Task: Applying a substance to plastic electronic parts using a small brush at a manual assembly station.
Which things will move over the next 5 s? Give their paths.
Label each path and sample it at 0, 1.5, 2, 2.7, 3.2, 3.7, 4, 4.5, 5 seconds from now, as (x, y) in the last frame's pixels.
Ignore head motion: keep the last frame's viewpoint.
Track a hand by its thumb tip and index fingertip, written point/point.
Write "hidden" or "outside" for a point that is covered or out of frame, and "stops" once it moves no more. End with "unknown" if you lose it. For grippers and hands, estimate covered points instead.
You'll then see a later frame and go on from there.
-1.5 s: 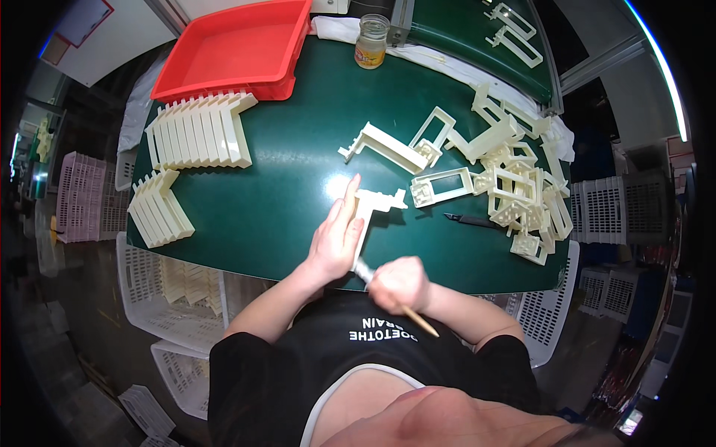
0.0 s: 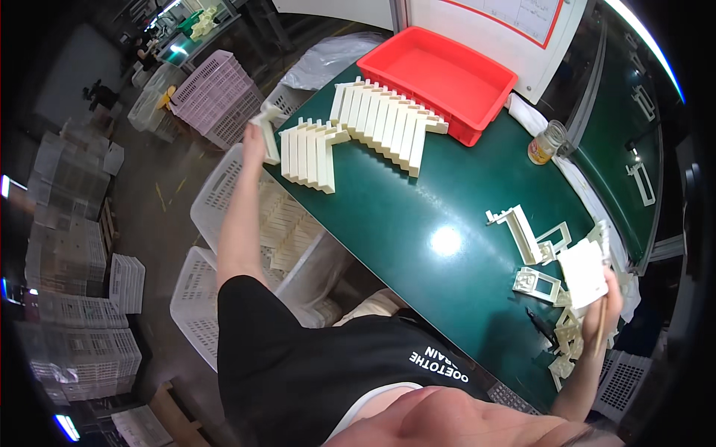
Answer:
wooden stick brush with white swab tip: (603, 307) (499, 318) (501, 323) (496, 329) (499, 337) (497, 331) (513, 332) (518, 334) (528, 339)
cream plastic frame part: (267, 134) (297, 152) stops
cream plastic frame part: (584, 274) (473, 286) (474, 295) (473, 303) (473, 305) (472, 302) (471, 297) (485, 290) (504, 292)
left hand: (256, 126)/(251, 123) (469, 269)/(482, 301) (470, 273)/(484, 302) (475, 279)/(492, 276) (477, 281)/(490, 273) (477, 279)/(492, 272) (473, 274)/(492, 276) (485, 285)/(486, 252) (481, 295)/(502, 278)
right hand: (596, 281)/(594, 269) (501, 296)/(490, 303) (505, 305)/(494, 313) (499, 314)/(490, 321) (505, 315)/(492, 325) (502, 313)/(487, 323) (522, 319)/(505, 327) (529, 329)/(510, 328) (530, 329)/(526, 329)

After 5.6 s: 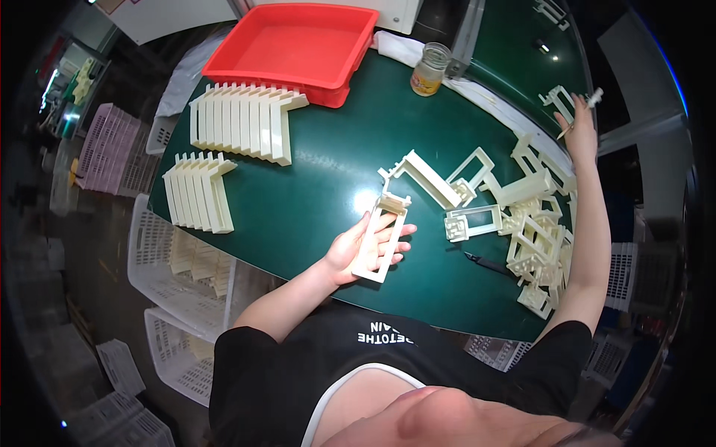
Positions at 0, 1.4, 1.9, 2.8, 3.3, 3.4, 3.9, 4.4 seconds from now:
wooden stick brush with white swab tip: (578, 115) (438, 284) (433, 275) (440, 267) (458, 280) (449, 284) (409, 275) (427, 278)
cream plastic frame part: (380, 237) (171, 195) (165, 195) stops
cream plastic frame part: (563, 106) (385, 313) (371, 261) (373, 276) (365, 254) (369, 254) (367, 266) (366, 259)
left hand: (367, 211)/(402, 214) (165, 190)/(161, 184) (382, 257)/(381, 227) (386, 272)/(385, 243) (345, 227)/(380, 232) (352, 225)/(391, 234) (359, 236)/(388, 245) (364, 235)/(385, 244)
right hand: (562, 111)/(575, 94) (424, 281)/(419, 279) (424, 274)/(418, 246) (427, 259)/(431, 267) (470, 284)/(452, 276) (457, 288)/(443, 278) (402, 258)/(395, 273) (416, 260)/(413, 270)

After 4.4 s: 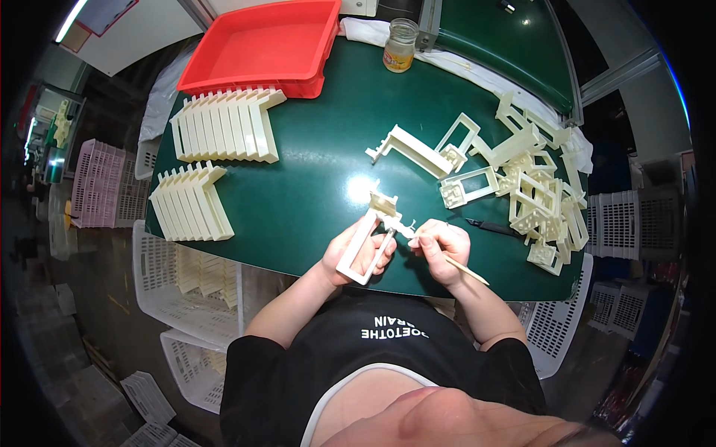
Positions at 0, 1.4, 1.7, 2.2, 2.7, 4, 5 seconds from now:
wooden stick brush with white swab tip: (434, 249) (424, 271) (427, 253) (429, 279) (436, 275) (439, 266) (434, 247)
cream plastic frame part: (368, 238) (376, 241) (377, 246) (378, 242) (378, 244) (378, 245) (138, 118)
left hand: (364, 217)/(387, 223) (363, 216)/(393, 246) (364, 218)/(398, 242) (360, 218)/(387, 217) (356, 224)/(376, 208) (352, 228)/(357, 202) (123, 120)/(129, 112)
right hand: (420, 233)/(418, 244) (399, 250)/(400, 265) (408, 241)/(411, 257) (399, 268)/(402, 287) (410, 260)/(416, 282) (411, 250)/(416, 273) (427, 234)/(425, 251)

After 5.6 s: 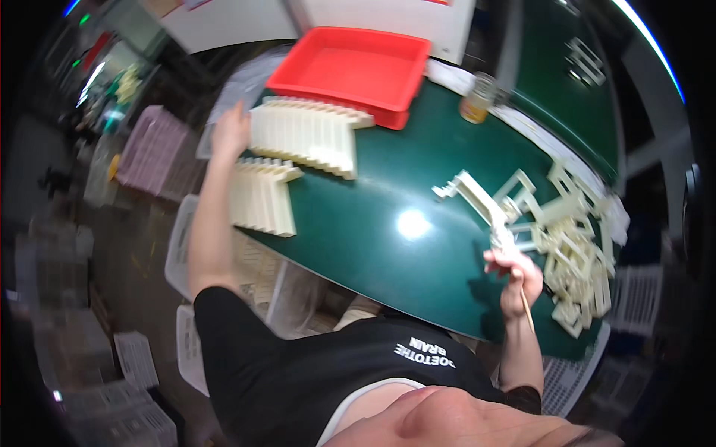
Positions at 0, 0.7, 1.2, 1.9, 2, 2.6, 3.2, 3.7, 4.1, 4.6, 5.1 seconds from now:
wooden stick brush with white swab tip: (515, 279) (463, 259) (492, 300) (467, 299) (460, 306) (473, 302) (474, 295) (469, 272) (470, 272) (473, 276) (483, 287)
cream plastic frame part: (477, 199) (435, 248) (430, 251) (431, 259) (430, 261) (429, 258) (429, 258) (426, 256) (427, 260) (428, 263) (439, 259)
left hand: (248, 115)/(242, 106) (425, 228)/(452, 221) (427, 224)/(459, 233) (434, 230)/(462, 238) (433, 231)/(460, 239) (424, 229)/(454, 232) (432, 231)/(460, 237) (432, 234)/(455, 229) (434, 234)/(459, 235) (411, 217)/(462, 235) (441, 238)/(442, 215)
right hand: (516, 271)/(496, 261) (450, 249)/(458, 249) (491, 284)/(476, 297) (445, 279)/(444, 293) (441, 287)/(441, 299) (454, 281)/(451, 302) (468, 273)/(456, 289) (456, 251)/(451, 267) (461, 250)/(457, 266) (467, 249)/(459, 267) (476, 258)/(465, 271)

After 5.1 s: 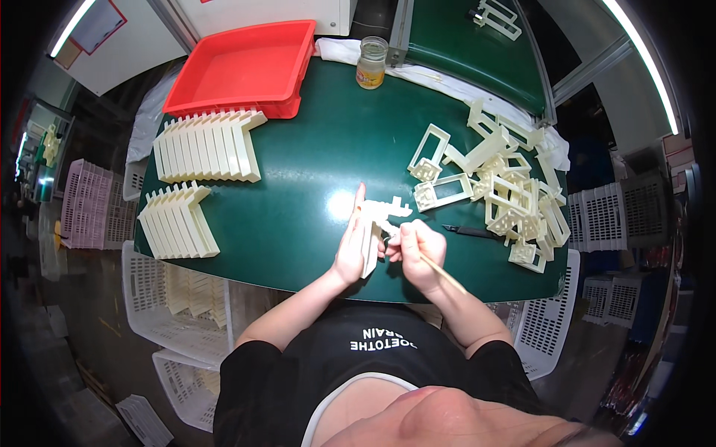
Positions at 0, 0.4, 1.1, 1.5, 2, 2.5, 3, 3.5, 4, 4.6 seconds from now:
wooden stick brush with white swab tip: (418, 254) (407, 263) (424, 277) (414, 249) (412, 239) (409, 257) (414, 261) (459, 258) (415, 276) (445, 253)
cream plastic frame part: (373, 235) (372, 231) (365, 229) (362, 232) (363, 236) (367, 244) (373, 247) (378, 242) (392, 253) (337, 238)
left hand: (361, 215)/(360, 190) (366, 218)/(359, 189) (347, 204)/(366, 187) (356, 208)/(379, 198) (360, 210)/(387, 203) (360, 215)/(385, 204) (365, 218)/(384, 207) (365, 217)/(379, 204) (395, 246)/(397, 232) (332, 251)/(318, 221)
right hand: (401, 226)/(395, 242) (392, 236)/(387, 248) (405, 263)/(406, 272) (400, 242)/(401, 245) (396, 221)/(395, 235) (392, 235)/(389, 253) (400, 239)/(397, 259) (454, 263)/(453, 244) (394, 278)/(403, 273) (434, 243)/(434, 248)

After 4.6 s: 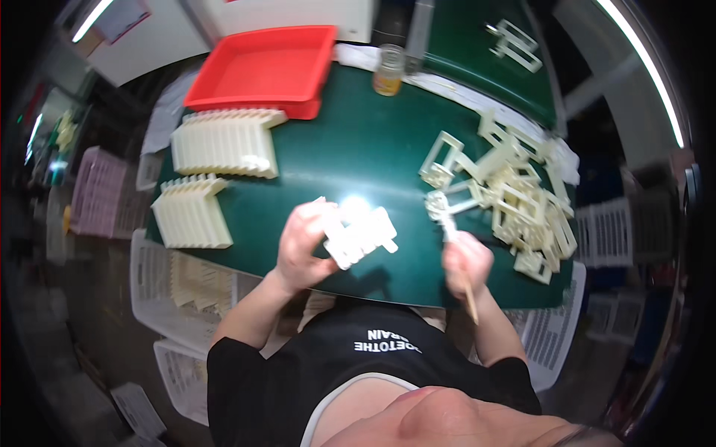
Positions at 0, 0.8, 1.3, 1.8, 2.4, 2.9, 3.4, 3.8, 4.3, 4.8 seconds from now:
wooden stick brush with white swab tip: (458, 259) (475, 232) (427, 261) (453, 250) (431, 247) (433, 248) (454, 246) (425, 271) (427, 279) (443, 272)
cream plastic frame part: (356, 235) (165, 215) stops
cream plastic frame part: (454, 200) (456, 202) (409, 216) (392, 232) (386, 235) (389, 243) (393, 237) stops
left hand: (350, 248)/(340, 216) (160, 210)/(149, 204) (410, 241)/(400, 196) (380, 211)/(404, 214) (379, 216)/(407, 229) (382, 220)/(409, 231) (381, 214)/(401, 203) (377, 211)/(402, 216) (373, 213)/(394, 206) (370, 215)/(384, 197)
right hand: (449, 248)/(448, 253) (470, 221)/(467, 206) (408, 250)/(410, 236) (451, 246)/(450, 240) (420, 228)/(415, 241) (428, 229)/(421, 242) (459, 230)/(444, 242) (407, 252)/(407, 264) (409, 259)/(407, 275) (422, 253)/(422, 270)

